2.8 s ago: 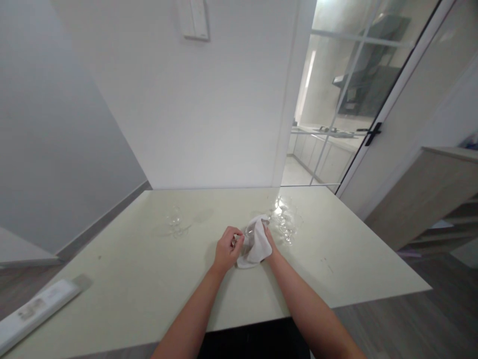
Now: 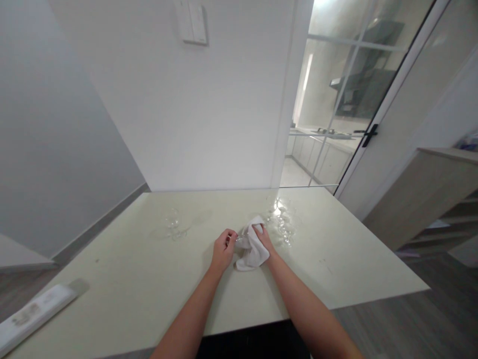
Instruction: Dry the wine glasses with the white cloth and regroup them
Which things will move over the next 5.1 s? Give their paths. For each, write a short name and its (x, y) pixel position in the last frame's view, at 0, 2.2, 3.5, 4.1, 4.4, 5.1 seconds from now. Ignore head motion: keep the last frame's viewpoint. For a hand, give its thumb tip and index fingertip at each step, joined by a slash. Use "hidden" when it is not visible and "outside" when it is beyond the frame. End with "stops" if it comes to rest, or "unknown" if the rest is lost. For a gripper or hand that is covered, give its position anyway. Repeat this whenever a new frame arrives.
left hand: (236, 235)/(237, 240) (223, 228)/(228, 236) stops

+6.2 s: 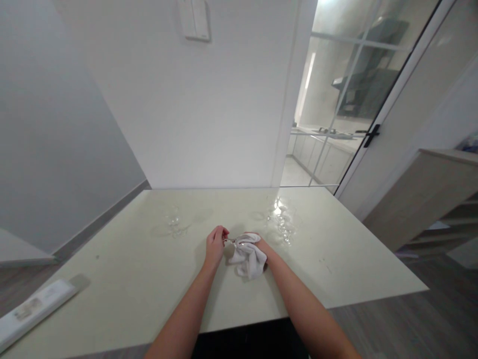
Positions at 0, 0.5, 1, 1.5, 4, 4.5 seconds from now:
white cloth: (249, 258) (250, 258) (251, 258) (250, 258) (250, 253) (253, 248)
clear wine glass: (240, 243) (240, 244) (240, 243) (241, 245) (250, 229) (246, 230)
left hand: (223, 227)/(228, 235) (223, 227)/(227, 237) (224, 228)/(227, 239) (223, 235)/(225, 244) (232, 228)/(231, 236) (237, 232)/(239, 235)

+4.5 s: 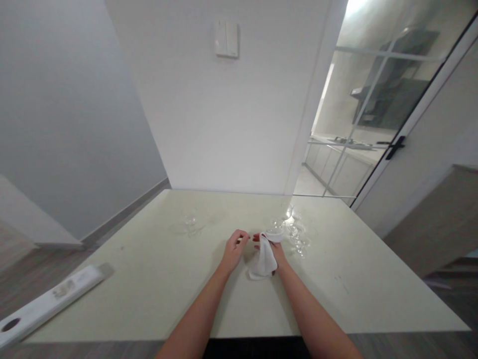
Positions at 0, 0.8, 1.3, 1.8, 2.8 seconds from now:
white cloth: (265, 256) (262, 272) (262, 273) (261, 273) hidden
clear wine glass: (259, 236) (250, 241) (249, 239) (249, 239) (254, 238)
left hand: (250, 237)/(251, 241) (250, 241)/(252, 233) (252, 241)/(251, 232) (251, 240)/(251, 231) (261, 247)/(249, 226)
right hand: (261, 239)/(256, 239) (248, 258)/(244, 267) stops

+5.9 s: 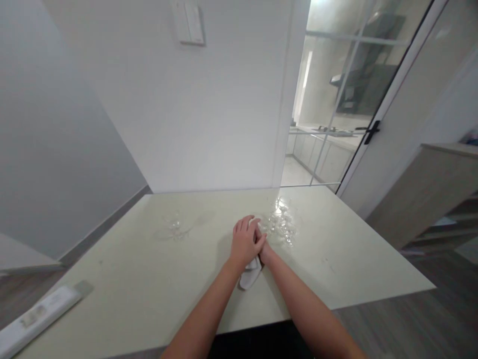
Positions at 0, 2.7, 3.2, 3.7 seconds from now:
left hand: (265, 234)/(262, 221) (255, 253)/(260, 240) (252, 246)/(253, 243) (231, 231)/(221, 223)

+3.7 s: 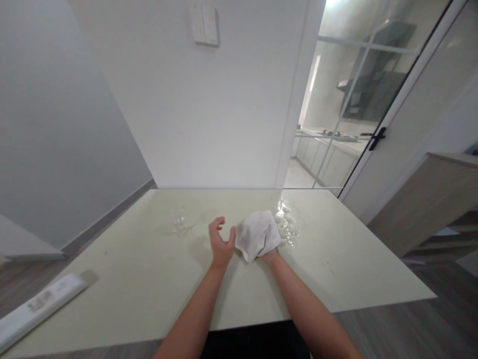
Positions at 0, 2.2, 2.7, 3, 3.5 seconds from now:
white cloth: (258, 235) (254, 242) (252, 243) (252, 238) (248, 251)
clear wine glass: (179, 220) (247, 240) (245, 240) (243, 237) (242, 242)
left hand: (234, 229)/(225, 221) (236, 231)/(237, 236) stops
right hand: (268, 224)/(256, 224) (254, 231)/(253, 229) (252, 235)/(254, 227) (258, 227)/(255, 227) (249, 241)/(249, 237)

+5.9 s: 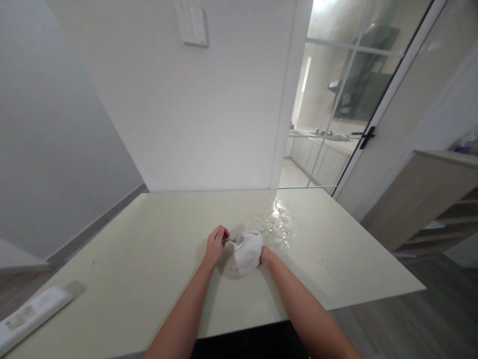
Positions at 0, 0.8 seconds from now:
clear wine glass: (238, 240) (257, 229)
left hand: (226, 228)/(228, 237) (244, 237)/(243, 243)

